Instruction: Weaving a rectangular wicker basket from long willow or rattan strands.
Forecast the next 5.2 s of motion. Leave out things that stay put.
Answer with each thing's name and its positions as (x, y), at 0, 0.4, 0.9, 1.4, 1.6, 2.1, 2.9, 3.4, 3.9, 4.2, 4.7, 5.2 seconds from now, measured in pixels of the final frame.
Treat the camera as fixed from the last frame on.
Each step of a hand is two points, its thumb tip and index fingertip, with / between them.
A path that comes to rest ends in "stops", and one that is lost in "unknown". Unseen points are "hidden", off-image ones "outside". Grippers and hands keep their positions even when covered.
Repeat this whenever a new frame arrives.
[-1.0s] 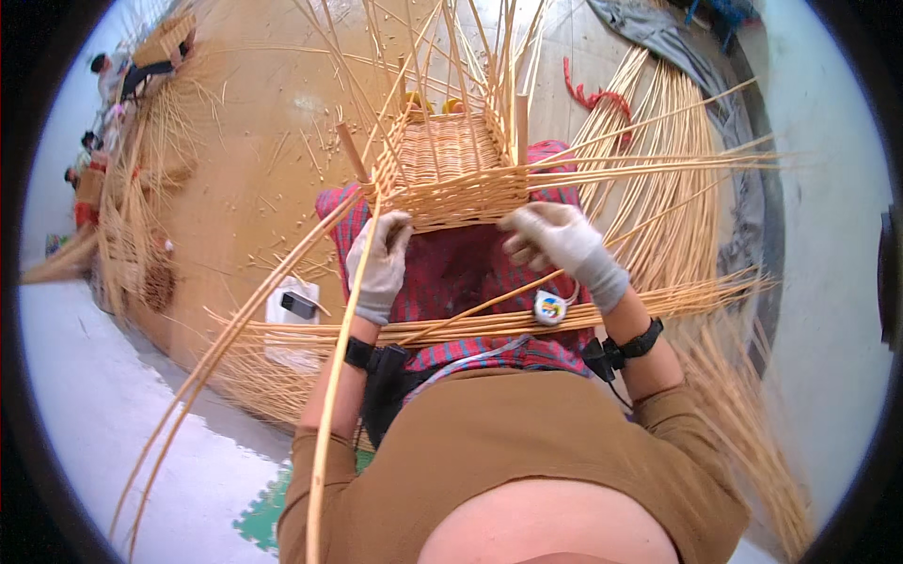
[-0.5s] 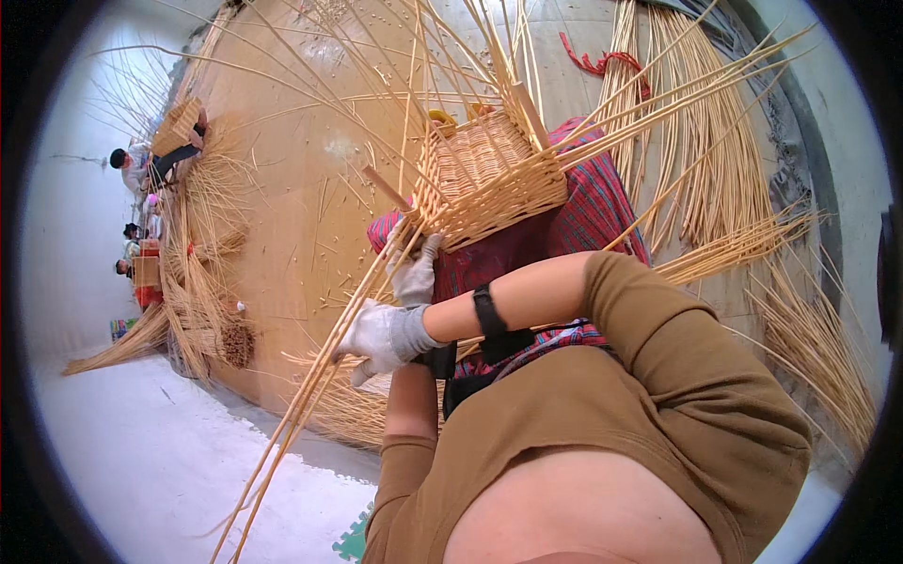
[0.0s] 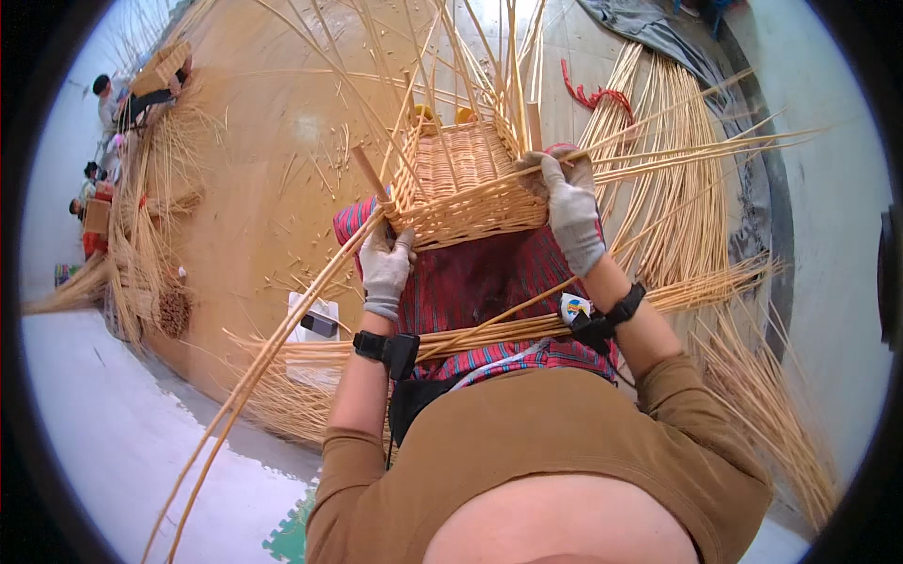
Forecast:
long willow weaving strand: (578, 152) (587, 139) (607, 164) (665, 163) (666, 145) (627, 130) (650, 141) (650, 141) hidden hidden hidden hidden
long willow weaving strand: (251, 384) (251, 384) (251, 384) (251, 384) (251, 384) (251, 384) (391, 405) (575, 151) (527, 214) (534, 154) (541, 60) (596, 132)
left hand: (411, 228)/(397, 208) (437, 192)/(436, 191) (445, 187)/(439, 191) (415, 151)/(395, 138) (518, 172)/(514, 184) (503, 181)/(496, 166) (316, 181)/(360, 172) (402, 212)/(379, 190) (434, 214)/(399, 201) (429, 200)/(405, 199) (411, 219)/(393, 205) (476, 191)/(473, 196)
right hand: (548, 156)/(547, 152) (534, 150)/(539, 146) (563, 160)/(568, 142) (635, 152)/(638, 146) (592, 113)/(602, 101) (585, 133)/(594, 117) (410, 377)/(419, 357) (523, 169)/(519, 164) (504, 229)/(503, 213) (372, 110)/(342, 74) (506, 130)/(488, 142) (531, 150)/(530, 133)

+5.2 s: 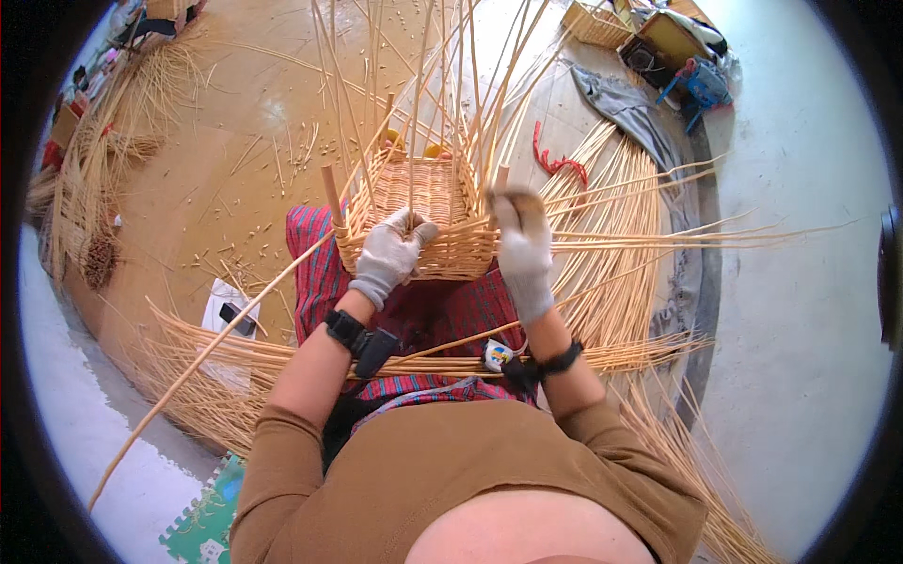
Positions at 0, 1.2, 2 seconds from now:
long willow weaving strand: (564, 202) (584, 205) (624, 239)
long willow weaving strand: (198, 358) (198, 358) (205, 314)
left hand: (432, 227)/(428, 231) (462, 251)/(469, 218) (352, 258)/(338, 232)
right hand: (498, 203)/(501, 187) (548, 222)/(548, 218) (368, 121)/(379, 115)

